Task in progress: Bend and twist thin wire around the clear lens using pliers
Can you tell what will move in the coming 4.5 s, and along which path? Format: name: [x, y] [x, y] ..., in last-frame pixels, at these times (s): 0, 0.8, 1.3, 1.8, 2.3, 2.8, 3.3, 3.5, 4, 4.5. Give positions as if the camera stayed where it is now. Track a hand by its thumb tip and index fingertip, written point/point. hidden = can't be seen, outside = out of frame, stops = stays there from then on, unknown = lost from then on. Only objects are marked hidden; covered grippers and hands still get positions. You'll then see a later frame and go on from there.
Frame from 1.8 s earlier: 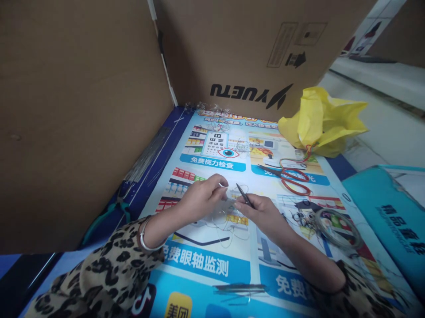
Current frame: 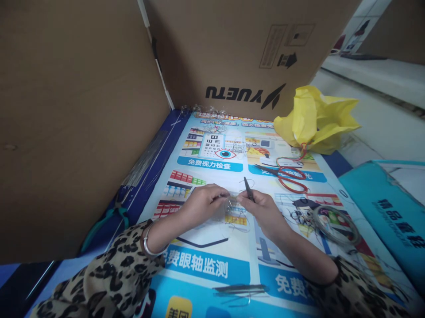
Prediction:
dark needle-nose pliers: [250, 193] [245, 196] [245, 195] [247, 204] [238, 209] [238, 209] [241, 206] [239, 206] stops
clear lens with thin wire: [232, 200] [230, 202] [228, 202] [225, 199] [224, 205] [225, 206] [223, 204] stops
left hand: [225, 198]/[230, 199] [222, 200]/[224, 202] [219, 201]/[221, 203] [217, 195]/[217, 197] [218, 198]/[218, 199] [217, 198]/[218, 200] [216, 196]/[218, 199] stops
right hand: [238, 197]/[239, 200] [236, 199]/[239, 206] [238, 198]/[237, 203] [246, 206]/[249, 210] [251, 208]/[250, 214] [256, 210]/[254, 216] [257, 208]/[255, 211] [253, 208]/[250, 210] [251, 209]/[248, 212] [250, 207]/[247, 209]

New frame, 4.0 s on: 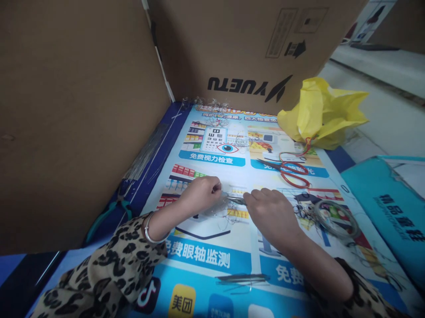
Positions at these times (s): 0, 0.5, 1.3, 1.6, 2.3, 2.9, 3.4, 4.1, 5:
dark needle-nose pliers: [240, 201] [241, 203] [241, 201] [240, 201] [239, 205] [239, 201] [246, 191] stops
left hand: [217, 190]/[219, 194] [216, 190]/[218, 193] [219, 192]/[220, 196] [220, 194]/[220, 197] [224, 198]/[223, 200] [223, 200]/[224, 202] [224, 197]/[222, 199] [223, 194]/[222, 197] [221, 194]/[222, 197]
right hand: [254, 203]/[251, 206] [252, 201]/[249, 203] [247, 199]/[243, 194] [245, 198]/[242, 195] [244, 200]/[240, 196] [245, 194]/[240, 191] [251, 189]/[248, 186] [254, 187]/[250, 185] [250, 191]/[247, 190]

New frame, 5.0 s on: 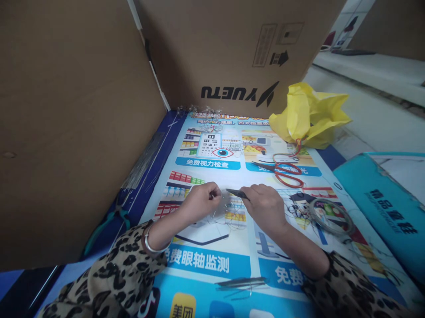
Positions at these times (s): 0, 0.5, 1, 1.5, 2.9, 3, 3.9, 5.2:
right hand: [246, 194]/[242, 193] [242, 196]/[240, 194] [241, 195]/[240, 193] [242, 196]/[239, 194] [254, 191]/[247, 189] [254, 191]/[247, 188] [252, 194]/[248, 191] [246, 197]/[244, 189]

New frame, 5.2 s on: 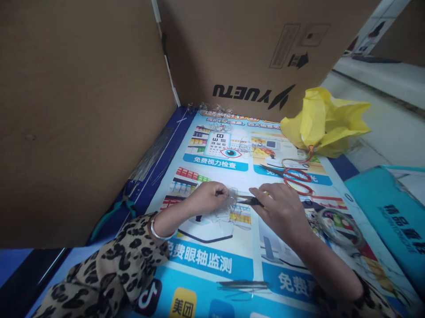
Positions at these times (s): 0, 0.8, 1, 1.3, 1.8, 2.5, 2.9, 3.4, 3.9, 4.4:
dark needle-nose pliers: [252, 201] [245, 204] [245, 204] [244, 205] [243, 206] [242, 207] [243, 207] [248, 211] [246, 210] [242, 209]
clear lens with thin wire: [232, 198] [232, 203] [232, 203] stops
left hand: [226, 197]/[227, 202] [225, 202]/[230, 205] [225, 202]/[229, 207] [225, 203]/[229, 208] [224, 204]/[227, 210] [222, 206]/[227, 212] [223, 206]/[225, 212] [224, 206]/[228, 210] [225, 210]/[227, 213] [224, 210]/[226, 214]
right hand: [254, 200]/[252, 191] [253, 199]/[250, 196] [253, 199]/[250, 196] [253, 200]/[249, 197] [253, 200]/[250, 198] [252, 201]/[250, 200] [253, 201]/[250, 200] [248, 212]/[253, 215] [251, 210]/[251, 210] [253, 205]/[252, 207]

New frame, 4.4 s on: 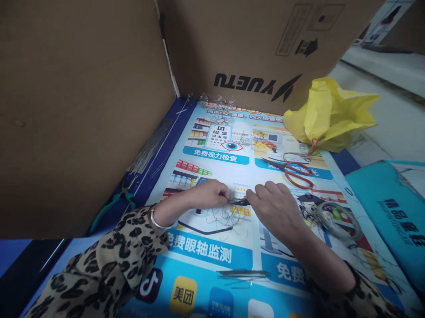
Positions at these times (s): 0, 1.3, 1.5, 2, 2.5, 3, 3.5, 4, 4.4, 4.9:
right hand: [254, 198]/[253, 200] [254, 198]/[252, 199] [254, 197]/[252, 199] [254, 197]/[252, 200] [252, 199]/[252, 203] [253, 203]/[254, 207] [249, 204]/[252, 207] [243, 205]/[255, 215] [247, 206]/[251, 211] [253, 202]/[253, 204]

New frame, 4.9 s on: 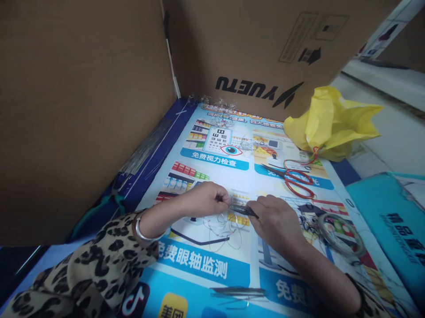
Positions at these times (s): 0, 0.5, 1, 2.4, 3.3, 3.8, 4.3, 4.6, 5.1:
dark needle-nose pliers: [246, 211] [244, 211] [252, 204] [253, 208] stops
left hand: [222, 207]/[225, 212] [222, 208]/[225, 213] [222, 199]/[223, 203] [221, 198]/[226, 201] [223, 197]/[226, 200] stops
right hand: [252, 211]/[252, 213] [255, 210]/[252, 212] [255, 205]/[253, 204] [258, 210]/[261, 214] [255, 209]/[258, 214] [255, 210]/[259, 215] [258, 210]/[260, 214] [259, 212]/[260, 216] [261, 209]/[263, 213]

